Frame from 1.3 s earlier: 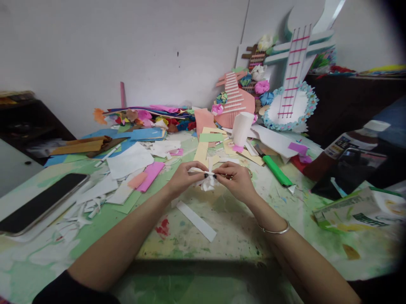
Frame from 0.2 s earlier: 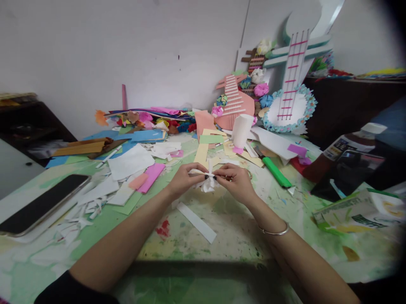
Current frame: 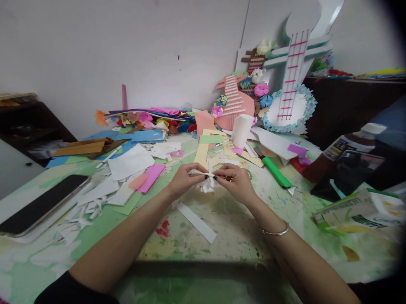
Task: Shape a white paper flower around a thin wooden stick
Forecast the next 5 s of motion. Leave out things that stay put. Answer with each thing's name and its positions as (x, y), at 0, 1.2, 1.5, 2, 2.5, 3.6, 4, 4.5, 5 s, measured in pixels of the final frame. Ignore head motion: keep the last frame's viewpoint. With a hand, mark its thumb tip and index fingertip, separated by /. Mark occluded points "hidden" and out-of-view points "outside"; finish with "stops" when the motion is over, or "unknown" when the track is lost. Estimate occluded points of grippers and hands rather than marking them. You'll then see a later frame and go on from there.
white paper flower: (208, 182) (208, 182) (208, 182) (208, 182) (202, 174) (211, 193) (209, 191) (207, 190) (205, 191)
thin wooden stick: (217, 175) (218, 176) (218, 176) (218, 176) (223, 168) (221, 172) (216, 172) (212, 170) (207, 173)
left hand: (209, 176)/(207, 175) (208, 177)/(207, 174) (208, 177)/(207, 174) (210, 179)/(207, 174) (201, 171)/(199, 165) (206, 175)/(209, 178) (209, 181)/(209, 177) (211, 180)/(211, 178) (207, 181)/(210, 177)
right hand: (217, 176)/(211, 175) (217, 175)/(210, 175) (217, 175)/(210, 175) (217, 176)/(210, 175) (233, 169)/(223, 163) (217, 180)/(218, 178) (214, 180)/(216, 178) (213, 177)/(210, 175) (221, 179)/(205, 173)

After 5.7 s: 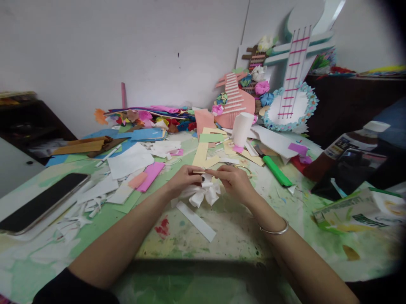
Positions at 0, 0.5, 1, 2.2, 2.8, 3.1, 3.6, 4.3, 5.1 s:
left hand: (204, 182)/(210, 178) (207, 167)/(210, 175) (207, 169)/(204, 180) (208, 177)/(204, 179) (211, 176)/(207, 177) (210, 175)/(203, 175) (206, 179)/(202, 176) (203, 177)/(205, 175) (204, 178)/(205, 171)
right hand: (222, 175)/(206, 171) (221, 172)/(205, 171) (218, 172)/(208, 168) (213, 175)/(207, 174) (214, 174)/(207, 174) (219, 172)/(208, 169) (218, 172)/(207, 172) (217, 175)/(204, 174) (219, 177)/(205, 174)

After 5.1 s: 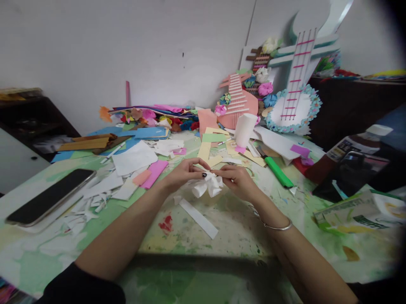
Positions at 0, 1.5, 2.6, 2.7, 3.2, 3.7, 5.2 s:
white paper flower: (208, 184) (212, 170) (213, 171) (213, 172) (208, 177) (208, 176) (210, 181)
thin wooden stick: (212, 172) (216, 166) (220, 167) (221, 167) (212, 170) stops
left hand: (208, 176)/(209, 170) (208, 170)/(207, 160) (208, 172)/(202, 161) (209, 173)/(204, 158) (208, 166)/(208, 166) (207, 166)/(210, 166) (210, 171)/(210, 170)
right hand: (222, 176)/(209, 173) (222, 172)/(215, 161) (221, 172)/(215, 163) (221, 172)/(216, 163) (217, 175)/(212, 168) (219, 173)/(212, 168) (218, 171)/(215, 172)

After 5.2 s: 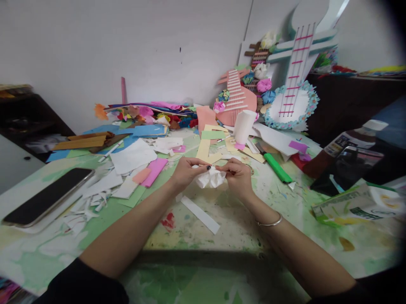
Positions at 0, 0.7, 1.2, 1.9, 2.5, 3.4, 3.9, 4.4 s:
white paper flower: (211, 177) (214, 177) (216, 170) (196, 157) (209, 181) (214, 184) (211, 184) (210, 183)
thin wooden stick: (214, 168) (216, 167) (226, 167) (229, 161) (225, 163) (220, 163) stops
left hand: (211, 168)/(211, 167) (212, 167)/(212, 165) (211, 169)/(211, 156) (196, 156)/(188, 151) (207, 183)/(213, 175) (214, 175)/(211, 173) stops
right hand: (219, 168)/(215, 169) (220, 167)/(217, 169) (224, 166)/(221, 165) (236, 166)/(228, 161) (219, 174)/(220, 172) (218, 172)/(220, 167) stops

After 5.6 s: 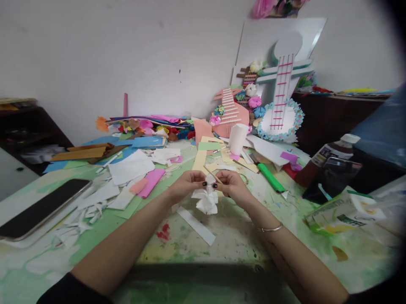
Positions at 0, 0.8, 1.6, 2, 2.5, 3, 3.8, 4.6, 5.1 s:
right hand: (211, 185)/(216, 183) (215, 180)/(207, 178) (217, 182)/(205, 176) (216, 181)/(207, 175) (214, 183)/(211, 183) (215, 181)/(213, 182) (213, 182)/(211, 183) (213, 181)/(214, 182) (214, 182)/(209, 182)

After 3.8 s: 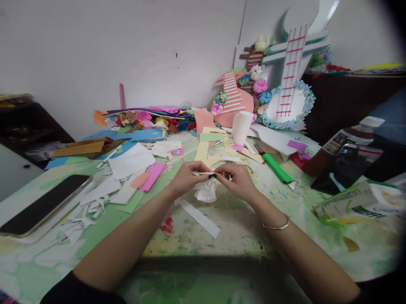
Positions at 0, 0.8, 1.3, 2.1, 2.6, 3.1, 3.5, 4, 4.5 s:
white paper flower: (206, 190) (208, 188) (207, 186) (206, 190) (207, 189) (205, 182) (202, 189) (201, 188) (205, 190)
left hand: (213, 176)/(211, 175) (211, 172)/(212, 172) (211, 174)/(212, 172) (212, 177)/(211, 176) (215, 185)/(213, 177) (205, 161)/(210, 167) (209, 178)/(210, 176) (209, 178)/(207, 173) (209, 186)/(210, 179)
right hand: (216, 174)/(214, 176) (216, 174)/(217, 175) (216, 175)/(211, 174) (214, 179)/(213, 182) (217, 180)/(217, 184) (219, 179)/(217, 181) (215, 183)/(210, 185) stops

